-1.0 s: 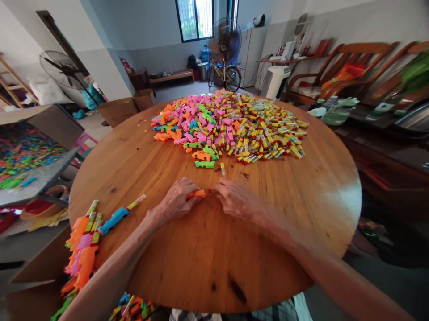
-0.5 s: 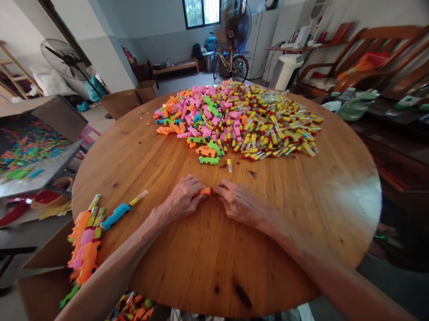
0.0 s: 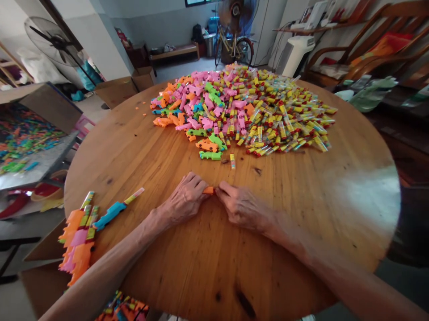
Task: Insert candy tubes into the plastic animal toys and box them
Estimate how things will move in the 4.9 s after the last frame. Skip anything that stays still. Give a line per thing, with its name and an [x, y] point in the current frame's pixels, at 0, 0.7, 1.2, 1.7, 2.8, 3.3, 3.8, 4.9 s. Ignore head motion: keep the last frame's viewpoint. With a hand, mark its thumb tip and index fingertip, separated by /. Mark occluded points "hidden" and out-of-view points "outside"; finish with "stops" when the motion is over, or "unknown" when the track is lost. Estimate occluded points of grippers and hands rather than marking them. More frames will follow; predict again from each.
yellow candy tube: [215, 190] [214, 191] [168, 189] hidden hidden hidden hidden hidden
green plastic animal toy: [210, 155] [210, 155] [210, 155] [216, 157] [224, 172] [224, 172] [219, 179] hidden
yellow candy tube: [233, 161] [233, 161] [232, 157] hidden [234, 173] [233, 174] [225, 180] hidden
left hand: [208, 191]/[206, 194] [208, 191]/[207, 193] [180, 186]/[181, 174] [216, 162]/[215, 158] [225, 175]/[221, 176] [225, 175]/[218, 176] [216, 181]/[212, 179] [164, 196]/[166, 183]
right hand: [227, 201]/[218, 198] [226, 206]/[217, 202] [232, 163]/[235, 165] unknown

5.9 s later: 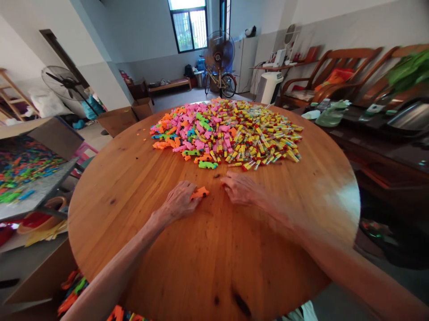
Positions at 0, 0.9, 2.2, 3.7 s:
yellow candy tube: [222, 181] [214, 195] hidden hidden
left hand: [199, 196]/[197, 192] [205, 200]/[205, 198] [204, 197]/[204, 201] [203, 196]/[201, 199]
right hand: [231, 186]/[225, 185] [225, 201]/[217, 199] stops

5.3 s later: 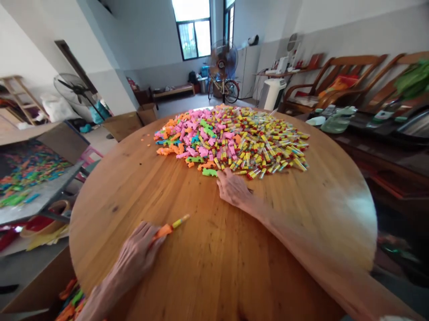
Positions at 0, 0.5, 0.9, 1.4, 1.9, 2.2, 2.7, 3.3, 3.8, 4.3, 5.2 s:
green plastic animal toy: [210, 172] [215, 190] [216, 194] [208, 207] [210, 205] [211, 204] [212, 203] [214, 202] [211, 202] [119, 259] hidden
yellow candy tube: hidden hidden [237, 179] [236, 202] [221, 203] [221, 203] [220, 202] [220, 203] [217, 203] hidden hidden
orange plastic animal toy: [206, 166] [206, 166] [206, 166] [206, 166] [206, 166] [206, 166] [206, 166] [206, 166] [206, 166] [206, 166] [208, 192]
right hand: [220, 183]/[219, 180] [224, 187]/[225, 187] [245, 181]/[241, 182] [238, 209]/[235, 203] [229, 207]/[223, 205] [226, 207]/[219, 206] [228, 207]/[220, 205] [228, 210]/[222, 211] [226, 211]/[223, 213] [261, 185]/[251, 182] [237, 200]/[232, 199]

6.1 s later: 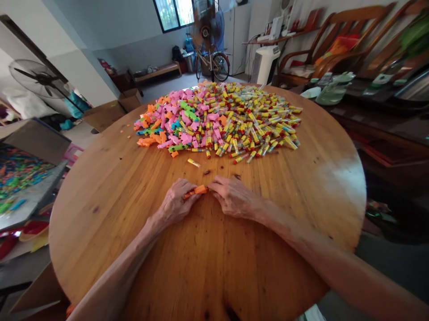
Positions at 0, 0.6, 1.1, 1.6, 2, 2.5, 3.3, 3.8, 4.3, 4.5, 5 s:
orange plastic animal toy: [197, 191] [201, 190] [202, 190] [202, 191] [202, 192] [122, 246] hidden hidden [103, 263] stops
yellow candy tube: [210, 189] [211, 190] [212, 190] [211, 190] [209, 192] [144, 226] hidden hidden [126, 237] stops
pink plastic animal toy: hidden hidden hidden hidden hidden hidden [170, 141] [194, 183] [203, 190] stops
yellow candy tube: [194, 162] [194, 162] [194, 162] [194, 162] [194, 162] [187, 160] [211, 176] [221, 184] [224, 190] [225, 192] [216, 195]
left hand: [199, 193]/[199, 193] [200, 193]/[202, 192] [200, 192]/[202, 192] [201, 192]/[201, 195] [202, 193]/[197, 194] [125, 247]/[122, 248] [183, 145]/[186, 138] [195, 186]/[187, 187] [204, 192]/[202, 190] [206, 197]/[202, 195] [204, 196]/[205, 197]

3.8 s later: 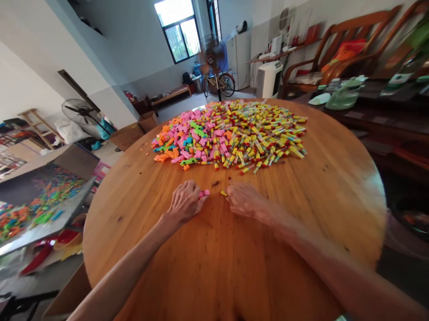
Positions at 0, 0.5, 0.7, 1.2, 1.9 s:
pink plastic animal toy: [204, 193] [212, 201] stops
yellow candy tube: [224, 193] [226, 196] [228, 198] [222, 202] [218, 202]
left hand: [204, 196]/[198, 198] [213, 202]/[211, 200] [214, 207]/[211, 205] stops
right hand: [232, 201]/[229, 201] [233, 201]/[229, 202] [235, 202]/[233, 203] [229, 207]/[225, 208] [231, 210]/[227, 211]

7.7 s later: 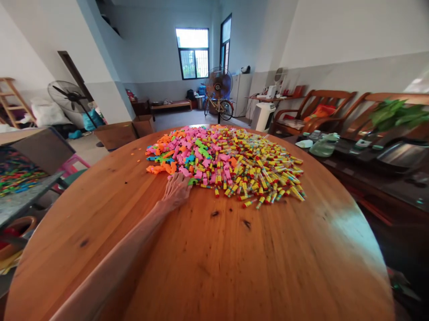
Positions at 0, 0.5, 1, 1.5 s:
green plastic animal toy: [192, 182] [189, 212] [190, 226] [190, 229]
left hand: [190, 185]/[191, 182] [187, 217]/[189, 207] [193, 228]/[192, 225] [194, 232]/[193, 232]

